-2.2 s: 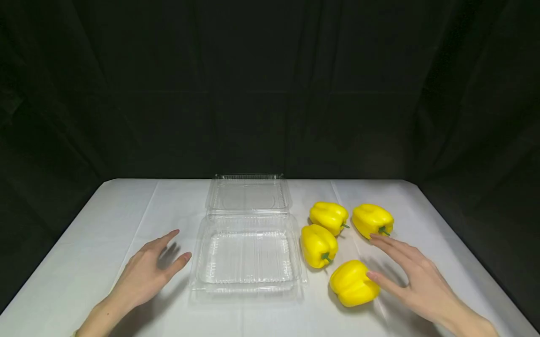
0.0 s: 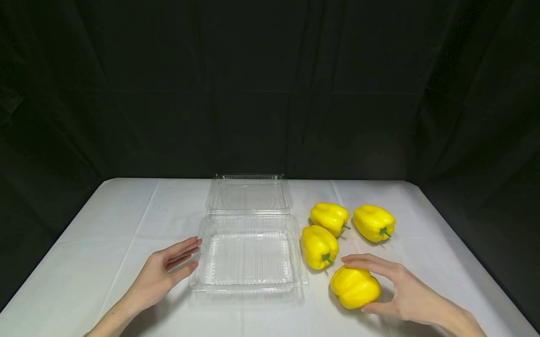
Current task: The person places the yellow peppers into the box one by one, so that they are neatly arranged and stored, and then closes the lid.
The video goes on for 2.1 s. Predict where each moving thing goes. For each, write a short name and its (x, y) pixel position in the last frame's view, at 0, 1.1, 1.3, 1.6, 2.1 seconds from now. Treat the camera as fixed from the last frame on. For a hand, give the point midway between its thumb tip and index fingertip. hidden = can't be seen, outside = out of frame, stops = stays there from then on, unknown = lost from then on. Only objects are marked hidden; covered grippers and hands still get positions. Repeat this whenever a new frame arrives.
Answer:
yellow bell pepper: (355, 286) (352, 285) (350, 285) (348, 282) (337, 275)
right hand: (356, 281) (353, 276) (353, 275) (351, 271) (342, 263)

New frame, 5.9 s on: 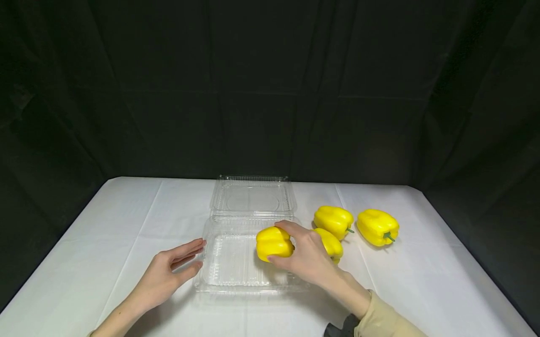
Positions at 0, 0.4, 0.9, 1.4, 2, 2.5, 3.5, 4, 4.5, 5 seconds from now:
right hand: (282, 238) (280, 239) (279, 238) (285, 235) (286, 235) (286, 235) (290, 234) (296, 234) (302, 233) (310, 233)

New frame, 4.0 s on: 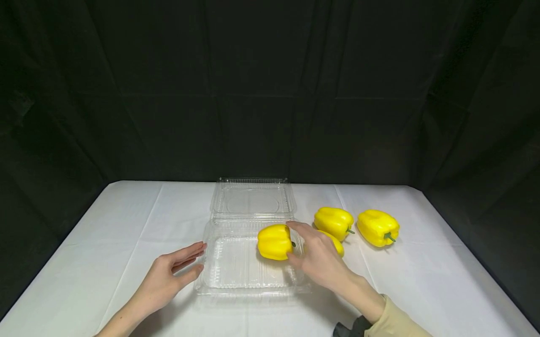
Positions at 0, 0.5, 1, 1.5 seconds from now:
right hand: (296, 236) (302, 234) (310, 234) (318, 232)

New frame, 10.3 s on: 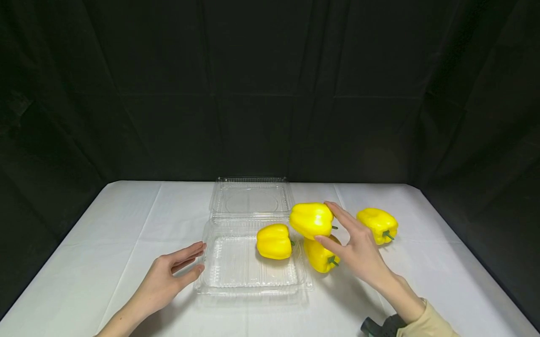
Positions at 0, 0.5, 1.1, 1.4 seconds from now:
yellow bell pepper: (311, 221) (308, 222) (302, 225) (300, 226)
right hand: (329, 217) (325, 219) (321, 222) (319, 223)

